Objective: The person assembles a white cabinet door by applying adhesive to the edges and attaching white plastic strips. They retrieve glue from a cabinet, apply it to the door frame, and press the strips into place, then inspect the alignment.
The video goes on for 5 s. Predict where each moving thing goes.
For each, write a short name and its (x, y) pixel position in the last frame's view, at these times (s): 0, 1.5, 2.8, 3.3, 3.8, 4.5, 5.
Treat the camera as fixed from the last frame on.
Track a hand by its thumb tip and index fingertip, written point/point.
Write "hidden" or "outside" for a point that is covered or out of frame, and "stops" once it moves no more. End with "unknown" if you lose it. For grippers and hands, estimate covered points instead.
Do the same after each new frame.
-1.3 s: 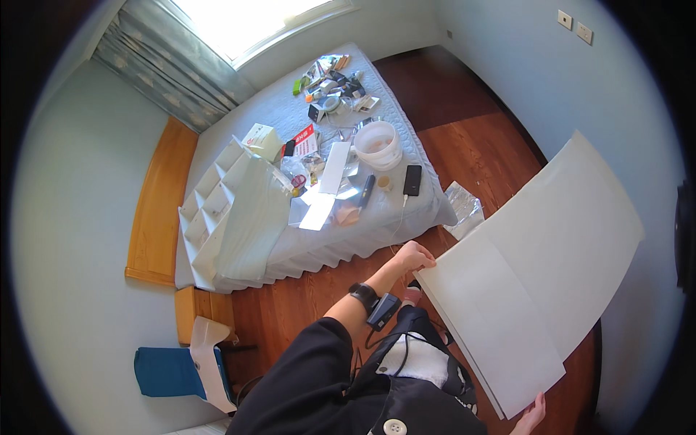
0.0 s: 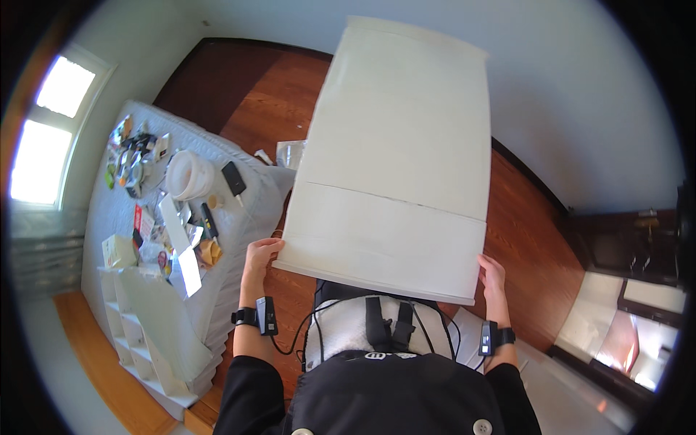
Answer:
glossy white plastic sheet: (383, 239) (381, 241) (383, 241) (401, 230) (360, 175) (217, 210) (199, 202)
left hand: (282, 242)/(283, 241) (279, 241)/(278, 241) (285, 246)/(284, 245) (290, 243)/(290, 240) (269, 260)/(273, 263) (196, 272)/(189, 275) (188, 271)/(191, 272)
right hand: (479, 255)/(477, 253) (473, 254)/(474, 257) (491, 248)/(487, 246) (505, 233)/(497, 206) (472, 188)/(453, 177) (195, 171)/(207, 170) (181, 170)/(193, 169)

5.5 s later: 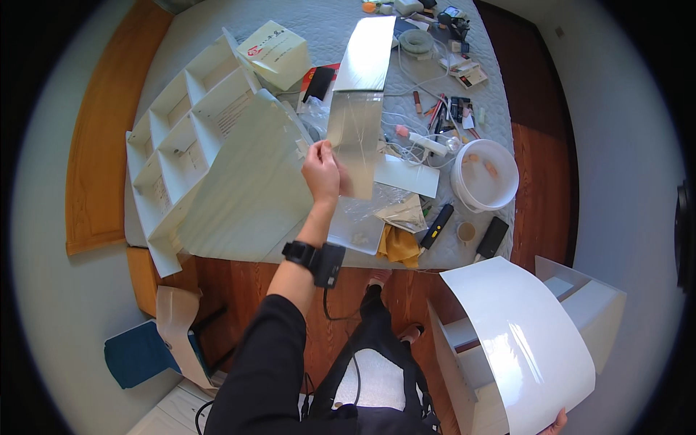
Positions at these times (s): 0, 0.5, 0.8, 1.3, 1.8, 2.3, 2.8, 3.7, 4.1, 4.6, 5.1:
glossy white plastic sheet: (524, 343) (520, 349) (521, 337) (526, 327) (539, 365) (507, 418) (517, 325) (521, 408) (511, 411) (494, 400) (489, 397)
long white strip with clear film: (359, 96) (397, 109) stops
short cream plastic offcut: (398, 173) (398, 173) (409, 170) (411, 136) (416, 148) stops
left hand: (327, 143)/(329, 145) (359, 206)/(350, 214) (384, 183)/(382, 186) (364, 158)/(366, 165) (402, 218)/(388, 203) (476, 377)/(490, 379) (503, 322)/(519, 308) (497, 391)/(506, 377) (499, 364)/(505, 354) (485, 355)/(491, 349) (479, 346)/(483, 342)
right hand: (565, 395)/(561, 384) (564, 387)/(560, 377) (563, 380)/(559, 371) (563, 389)/(559, 380) (549, 416)/(554, 412) outside (468, 410)/(491, 394) outside outside outside outside

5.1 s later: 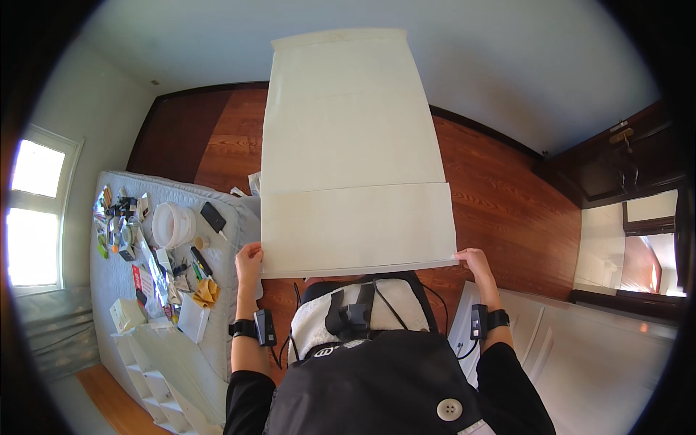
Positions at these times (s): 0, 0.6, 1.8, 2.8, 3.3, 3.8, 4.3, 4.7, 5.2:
glossy white plastic sheet: (357, 227) (357, 228) (357, 231) (364, 224) (349, 208) (279, 201) (257, 427) outside outside
left hand: (260, 251)/(260, 244) (260, 251)/(261, 250) (263, 251)/(260, 255) (280, 250)/(270, 252) (230, 221)/(229, 230) (186, 270)/(161, 258) outside outside (263, 431)/(263, 422)
right hand: (456, 254)/(455, 258) (454, 252)/(456, 258) (455, 252)/(457, 261) (458, 231)/(464, 230) (451, 247)/(458, 231) (486, 192)/(482, 137) (234, 333)/(236, 336) (239, 410)/(187, 402) (266, 425)/(237, 425)

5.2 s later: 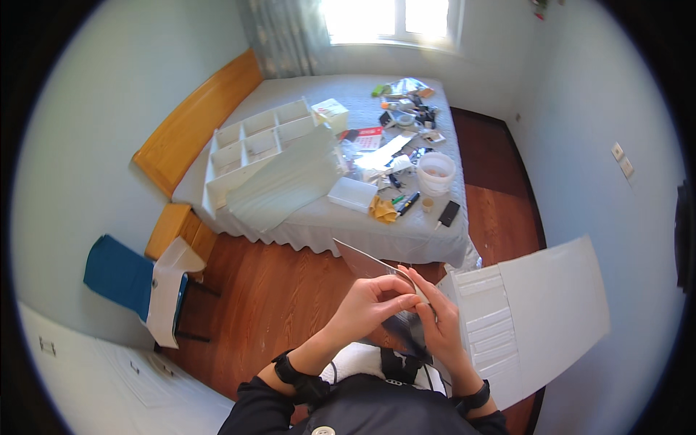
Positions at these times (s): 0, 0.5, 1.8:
glossy white plastic sheet: (386, 285) (387, 267) (408, 262)
left hand: (414, 298)/(417, 297) (414, 292)/(416, 290) (413, 276)/(418, 277)
right hand: (419, 301)/(414, 270) (425, 290)/(418, 260) (423, 284)/(424, 272)

